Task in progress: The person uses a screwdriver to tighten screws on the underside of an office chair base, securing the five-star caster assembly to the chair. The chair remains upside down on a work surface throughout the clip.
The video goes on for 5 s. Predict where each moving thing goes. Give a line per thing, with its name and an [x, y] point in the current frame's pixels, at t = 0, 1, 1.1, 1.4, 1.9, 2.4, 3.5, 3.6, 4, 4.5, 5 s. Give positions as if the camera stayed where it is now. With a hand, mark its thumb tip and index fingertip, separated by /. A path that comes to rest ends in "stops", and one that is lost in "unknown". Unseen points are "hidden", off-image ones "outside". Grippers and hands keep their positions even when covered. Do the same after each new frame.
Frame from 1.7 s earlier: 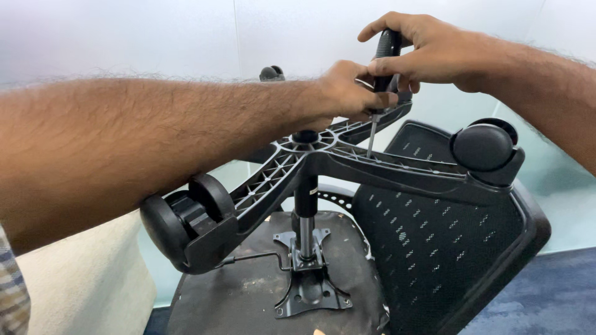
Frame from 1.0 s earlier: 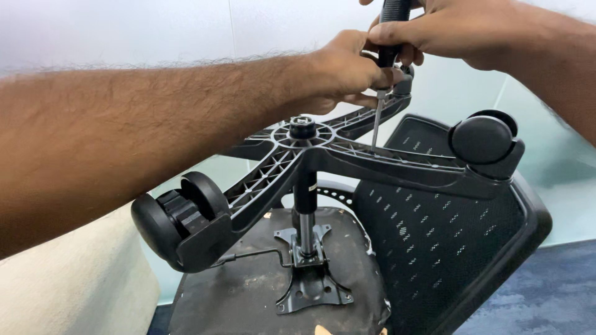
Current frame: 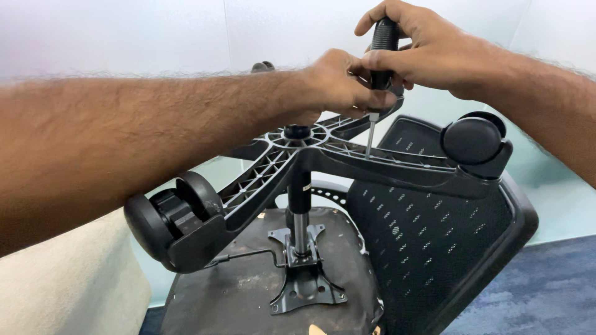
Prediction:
black-handled screwdriver: [380, 80] [383, 80] [381, 81] [384, 82] [383, 80] [382, 80] [383, 82] [383, 82] [383, 81] [390, 69] [387, 76]
left hand: [388, 103]/[385, 95] [388, 103]/[387, 95] [392, 104]/[385, 96] [391, 96]/[394, 89] [389, 99]/[395, 88] [390, 96]/[400, 86] [393, 101]/[395, 93] [393, 99]/[390, 94] [394, 100]/[397, 91] [407, 88]/[403, 78] [402, 88]/[402, 86]
right hand: [367, 60]/[361, 35] [370, 62]/[365, 32] [370, 62]/[364, 29] [373, 65]/[367, 32] [370, 63]/[368, 32] [371, 64]/[365, 31] [371, 63]/[367, 37] [370, 65]/[366, 38] [371, 63]/[366, 34] [381, 47]/[372, 21] [378, 57]/[373, 25]

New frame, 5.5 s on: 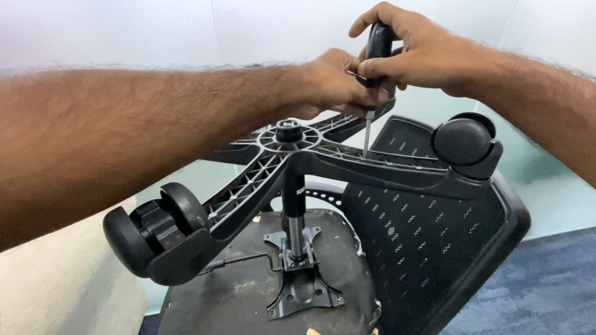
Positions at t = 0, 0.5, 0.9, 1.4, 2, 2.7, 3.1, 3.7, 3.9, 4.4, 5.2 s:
left hand: [388, 99]/[389, 95] [386, 102]/[390, 96] [384, 102]/[396, 92] [381, 94]/[390, 92] [379, 102]/[377, 94] [384, 107]/[379, 99] [376, 110]/[370, 99] [388, 100]/[382, 97] [383, 95]/[388, 89] [385, 99]/[390, 90] [392, 85]/[391, 83]
right hand: [367, 70]/[358, 35] [365, 73]/[355, 35] [365, 69]/[359, 33] [361, 67]/[357, 35] [363, 64]/[358, 39] [358, 71]/[349, 43] [356, 73]/[350, 46] [362, 73]/[357, 39] [365, 73]/[358, 35] [362, 70]/[356, 38] [367, 48]/[360, 19]

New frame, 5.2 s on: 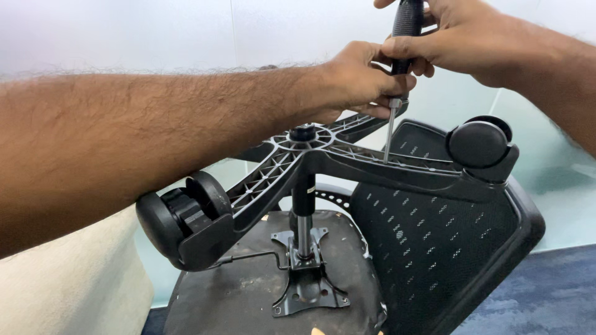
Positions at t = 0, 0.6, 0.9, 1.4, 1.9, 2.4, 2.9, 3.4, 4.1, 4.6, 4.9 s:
black-handled screwdriver: [400, 71] [394, 85] [389, 86] [393, 84] [396, 85] [402, 71] [398, 82] [404, 86] [408, 82] [406, 88] [405, 87]
left hand: [412, 84]/[411, 82] [405, 97]/[413, 95] [409, 104]/[391, 104] [409, 103]/[394, 96] [412, 110]/[394, 98] [402, 82]/[411, 73] [404, 95]/[404, 90] [413, 105]/[401, 96] [425, 98]/[412, 91] [424, 102]/[421, 85] [416, 105]/[414, 98]
right hand: [388, 46]/[382, 16] [384, 69]/[377, 35] [383, 72]/[374, 37] [381, 61]/[376, 36] [383, 61]/[381, 45] [385, 42]/[399, 49] [384, 56]/[380, 27] [389, 56]/[394, 54] [394, 57]/[393, 50] stops

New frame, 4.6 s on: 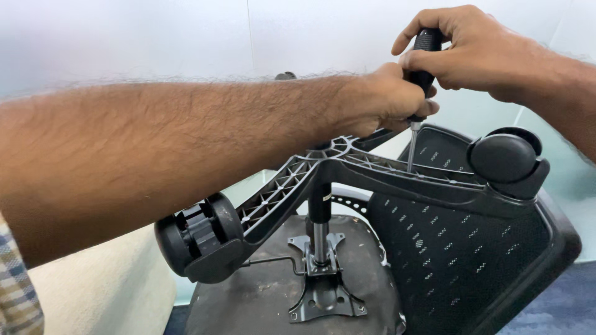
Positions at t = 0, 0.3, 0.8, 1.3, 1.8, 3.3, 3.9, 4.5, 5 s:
black-handled screwdriver: [420, 91] [419, 91] [417, 90] [417, 89] [414, 86] [427, 90] [428, 91] [431, 90] [434, 92]
left hand: [439, 106]/[435, 88] [431, 109]/[428, 101] [434, 102]/[429, 94] [432, 101]/[433, 90] [428, 106]/[430, 97] [450, 109]/[426, 99] [453, 113]/[424, 105] [450, 103]/[443, 110] [453, 110]/[442, 106]
right hand: [408, 64]/[403, 54] [405, 64]/[404, 53] [397, 63]/[398, 48] [401, 65]/[396, 47] [403, 69]/[399, 39] [414, 59]/[414, 42] [424, 50]/[420, 49] [423, 59]/[414, 48] [435, 67]/[417, 44]

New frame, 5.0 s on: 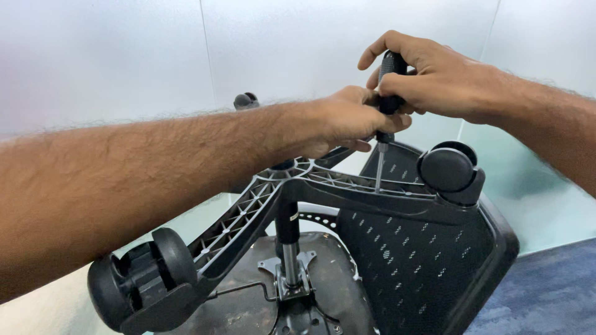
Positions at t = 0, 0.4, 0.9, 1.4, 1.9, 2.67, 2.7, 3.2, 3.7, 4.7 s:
black-handled screwdriver: [387, 110] [387, 110] [386, 108] [395, 90] [387, 105] [380, 107] [382, 107] [389, 105] [388, 101] [393, 106]
left hand: [406, 126]/[397, 122] [405, 125]/[393, 125] [409, 128]/[401, 124] [412, 104]/[407, 93] [407, 112]/[409, 109] [404, 124]/[394, 116] [406, 123]/[401, 117] [413, 124]/[411, 110] [400, 124]/[406, 107] [408, 120]/[410, 113]
right hand: [384, 88]/[367, 66] [379, 87]/[361, 64] [378, 72]/[357, 58] [383, 56]/[379, 27] [382, 80]/[365, 59] [374, 86]/[364, 56] [377, 87]/[367, 57] [379, 84]/[367, 55] [379, 71]/[372, 42] [390, 78]/[367, 48]

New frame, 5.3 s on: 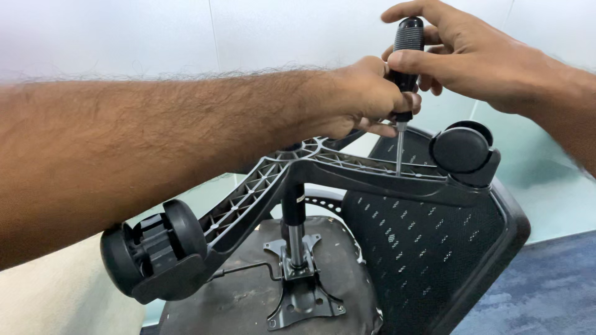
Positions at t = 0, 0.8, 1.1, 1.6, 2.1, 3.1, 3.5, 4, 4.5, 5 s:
black-handled screwdriver: [404, 88] [401, 87] [407, 86] [410, 87] [411, 87] [416, 85] [412, 86] stops
black caster wheel: [462, 149] [504, 157] [496, 161] stops
left hand: [415, 97]/[414, 96] [416, 100]/[405, 92] [426, 98]/[405, 85] [422, 97]/[421, 77] [434, 103]/[431, 86] [429, 99]/[420, 93] [446, 101]/[421, 106] [436, 98]/[409, 96] [424, 99]/[415, 111] [423, 101]/[423, 109]
right hand: [402, 64]/[399, 25] [495, 167]/[511, 149] [465, 99]/[465, 70] [407, 37]/[392, 31] [408, 56]/[392, 17] [411, 60]/[409, 35] [406, 57]/[405, 34] [412, 58]/[404, 32] [408, 61]/[398, 22] [402, 66]/[397, 24]

